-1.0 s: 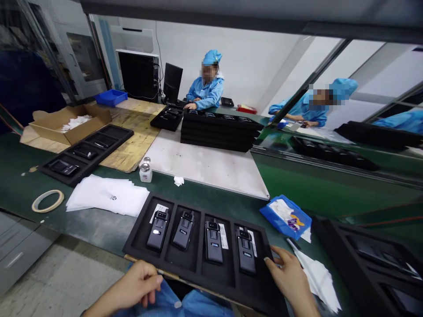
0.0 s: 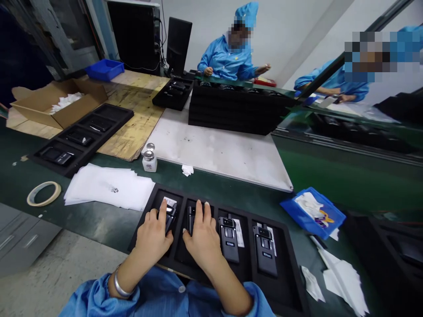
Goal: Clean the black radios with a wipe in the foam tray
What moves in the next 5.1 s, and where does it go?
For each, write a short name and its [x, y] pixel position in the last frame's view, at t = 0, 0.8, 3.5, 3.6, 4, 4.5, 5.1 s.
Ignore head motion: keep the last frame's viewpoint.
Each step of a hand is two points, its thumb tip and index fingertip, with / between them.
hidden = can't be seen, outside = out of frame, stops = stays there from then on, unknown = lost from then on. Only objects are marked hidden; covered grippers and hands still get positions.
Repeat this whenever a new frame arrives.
black handheld radio: [167, 218] [165, 242] [168, 201] stops
black handheld radio: [193, 220] [204, 249] hidden hidden hidden [201, 208] [201, 208]
black handheld radio: [229, 239] [229, 239] [229, 239] [229, 239] [233, 221] [248, 242] [249, 270]
black handheld radio: [265, 249] [265, 249] [265, 249] [265, 249] [270, 229] [274, 236] [306, 299]
left hand: [166, 228]/[164, 200] [163, 246]/[154, 233] [242, 230]/[237, 204] [241, 231]/[236, 204] [244, 221]/[232, 195] [251, 249]/[246, 214] [244, 272]/[260, 264]
right hand: [190, 228]/[198, 201] [199, 262]/[222, 244] [259, 244]/[280, 227] [261, 245]/[281, 227] [256, 241]/[282, 217] [270, 250]/[293, 222] [283, 292]/outside

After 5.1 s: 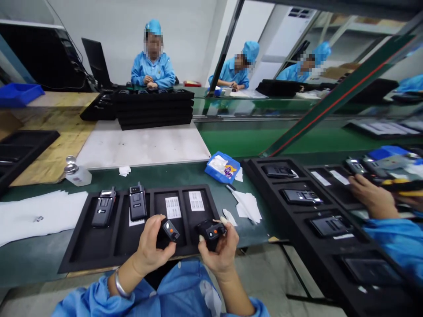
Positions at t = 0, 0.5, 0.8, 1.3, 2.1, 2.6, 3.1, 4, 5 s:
black handheld radio: [169, 232] [167, 226] [169, 196] [169, 195] [166, 204] stops
black handheld radio: [213, 233] [214, 229] [201, 196] [193, 191] [195, 199] stops
small white wipe: [229, 217] [229, 217] [229, 217] [229, 217] [215, 216] [160, 239] [156, 245] [124, 240] [76, 174]
left hand: [168, 236]/[159, 220] [171, 230]/[159, 211] [175, 198]/[161, 176] [173, 197]/[166, 180] [157, 234]/[161, 233] [157, 234]/[157, 238] [153, 242]/[152, 245] [122, 237]/[123, 230] [110, 235]/[114, 229]
right hand: [203, 237]/[229, 228] [206, 233]/[231, 222] [198, 202]/[214, 181] [196, 196]/[202, 182] [215, 214]/[211, 213] [162, 231]/[164, 232] [155, 240]/[158, 239] [122, 240]/[120, 238] [79, 174]/[77, 178]

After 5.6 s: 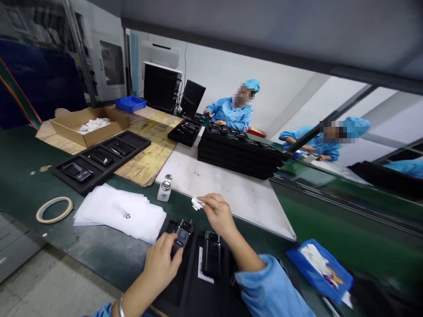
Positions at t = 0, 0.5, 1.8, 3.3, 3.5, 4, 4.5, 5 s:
black handheld radio: [181, 238] [185, 241] [176, 275] [176, 272] [178, 274] [178, 274] [181, 268] [191, 231]
small white wipe: [197, 203] [232, 249] [185, 270] [178, 262] [184, 262] [193, 249] [213, 254] [265, 296]
left hand: [179, 247]/[179, 235] [186, 246]/[182, 214] [176, 284]/[166, 249] [176, 279]/[167, 242] [177, 278]/[168, 242] [176, 279]/[169, 244] [181, 275]/[174, 240] [194, 233]/[188, 204]
right hand: [202, 201]/[193, 199] [234, 251]/[227, 244] [199, 268]/[185, 264] [190, 268]/[177, 264] [191, 265]/[178, 260] [198, 251]/[187, 250] [225, 255]/[214, 252] [274, 300]/[263, 288]

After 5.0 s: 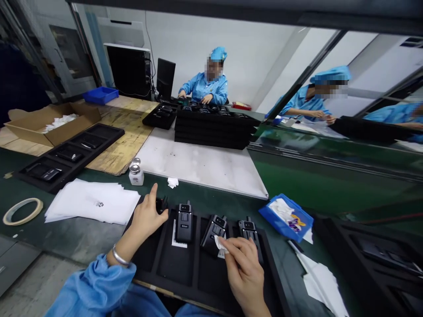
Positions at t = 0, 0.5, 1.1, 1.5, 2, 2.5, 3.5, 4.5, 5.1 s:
black handheld radio: [161, 207] [146, 239] [147, 240] [151, 214] [156, 215] stops
black handheld radio: [184, 223] [184, 223] [184, 223] [184, 223] [188, 222] [185, 246] [176, 256] [176, 253] [176, 253]
small white wipe: [221, 247] [203, 261] [200, 257] [199, 255] [203, 255] [216, 256] [182, 248] [178, 243] [196, 233]
left hand: [163, 209]/[155, 184] [149, 244]/[131, 224] [149, 246]/[129, 224] [155, 216]/[144, 192] [193, 211]/[179, 188] [185, 251]/[177, 218] [177, 263]/[169, 231] stops
right hand: [228, 249]/[218, 241] [212, 267]/[203, 257] [206, 265]/[199, 254] [207, 262]/[198, 252] [212, 263]/[201, 252] [223, 261]/[214, 252] [195, 250]/[181, 248] [191, 250]/[178, 245] [203, 231]/[192, 231]

